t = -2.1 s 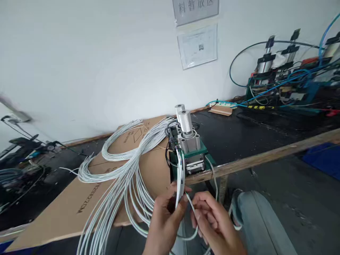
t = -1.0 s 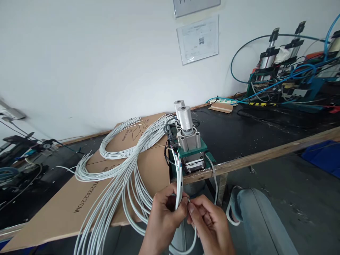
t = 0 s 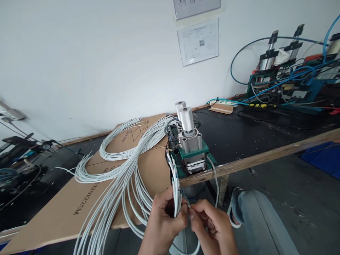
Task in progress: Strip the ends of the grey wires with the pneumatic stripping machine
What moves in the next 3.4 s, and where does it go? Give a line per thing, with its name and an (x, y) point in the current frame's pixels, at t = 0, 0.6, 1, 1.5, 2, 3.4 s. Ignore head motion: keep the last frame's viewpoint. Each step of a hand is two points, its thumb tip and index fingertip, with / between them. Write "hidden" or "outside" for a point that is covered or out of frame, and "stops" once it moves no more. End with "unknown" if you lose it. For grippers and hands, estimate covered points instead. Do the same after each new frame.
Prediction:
bunch of grey wires: (176, 193) (184, 193) (177, 191) (172, 195) (170, 193) (185, 194)
single grey wire: (197, 230) (200, 233) (192, 229) (190, 230) (189, 227) (203, 242)
left hand: (186, 207)/(184, 212) (190, 213)/(188, 216) (192, 199)/(187, 210) (185, 198)/(184, 213) (187, 198)/(184, 205) (195, 199)/(187, 211)
right hand: (189, 209)/(190, 225) (190, 212)/(196, 230) (187, 203)/(185, 221) (186, 203)/(182, 218) (187, 202)/(180, 215) (199, 215)/(197, 229)

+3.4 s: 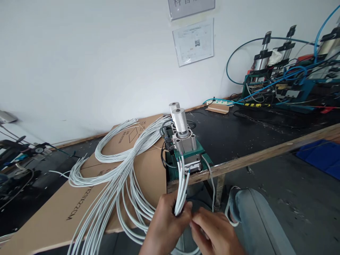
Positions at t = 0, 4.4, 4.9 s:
single grey wire: (198, 244) (196, 189) (205, 213)
right hand: (195, 217)/(193, 231) (199, 180)/(193, 176) (209, 214)/(200, 205)

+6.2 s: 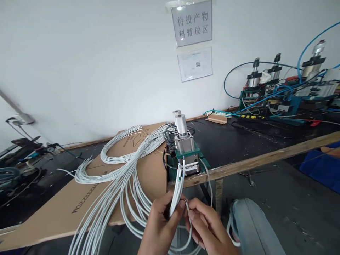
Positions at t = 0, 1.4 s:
bunch of grey wires: (176, 194) (187, 206)
single grey wire: (190, 223) (199, 243)
left hand: (187, 198)/(187, 214) (186, 222)/(182, 225)
right hand: (194, 212)/(186, 223) (191, 216)/(197, 247)

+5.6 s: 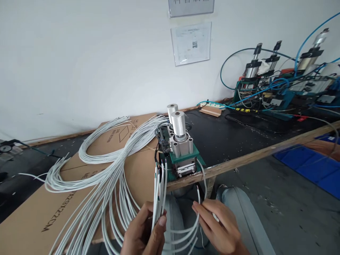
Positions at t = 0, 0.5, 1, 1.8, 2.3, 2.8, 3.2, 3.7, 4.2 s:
bunch of grey wires: hidden (164, 199) (163, 203) (160, 204) (172, 202) (176, 205) (175, 202) (167, 202) (168, 201)
single grey wire: hidden hidden hidden (175, 219) (185, 238) (188, 247) (183, 243) (176, 239) (178, 237)

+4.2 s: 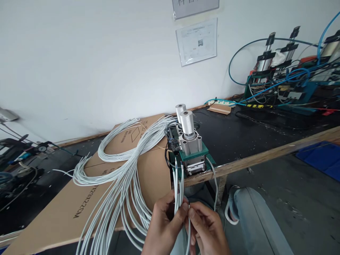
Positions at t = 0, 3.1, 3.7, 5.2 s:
bunch of grey wires: (178, 196) (183, 201) (169, 203) (177, 204)
single grey wire: (189, 229) (201, 219) hidden hidden
single grey wire: hidden hidden (196, 228) (192, 236)
left hand: (189, 202)/(189, 213) (188, 207)/(185, 220) (184, 199)/(183, 200) (188, 209)/(187, 226)
right hand: (189, 209)/(179, 220) (214, 229)/(205, 228) (194, 208)/(190, 226) (191, 215)/(186, 236)

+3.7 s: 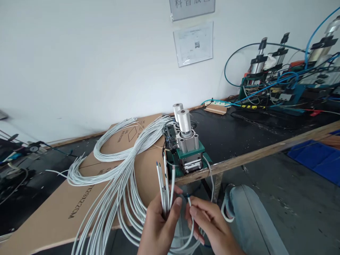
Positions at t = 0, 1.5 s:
bunch of grey wires: (166, 200) (174, 201)
single grey wire: (192, 223) (189, 232)
left hand: (181, 195)/(180, 197) (185, 206)/(184, 222)
right hand: (190, 204)/(187, 222) (188, 211)/(183, 232)

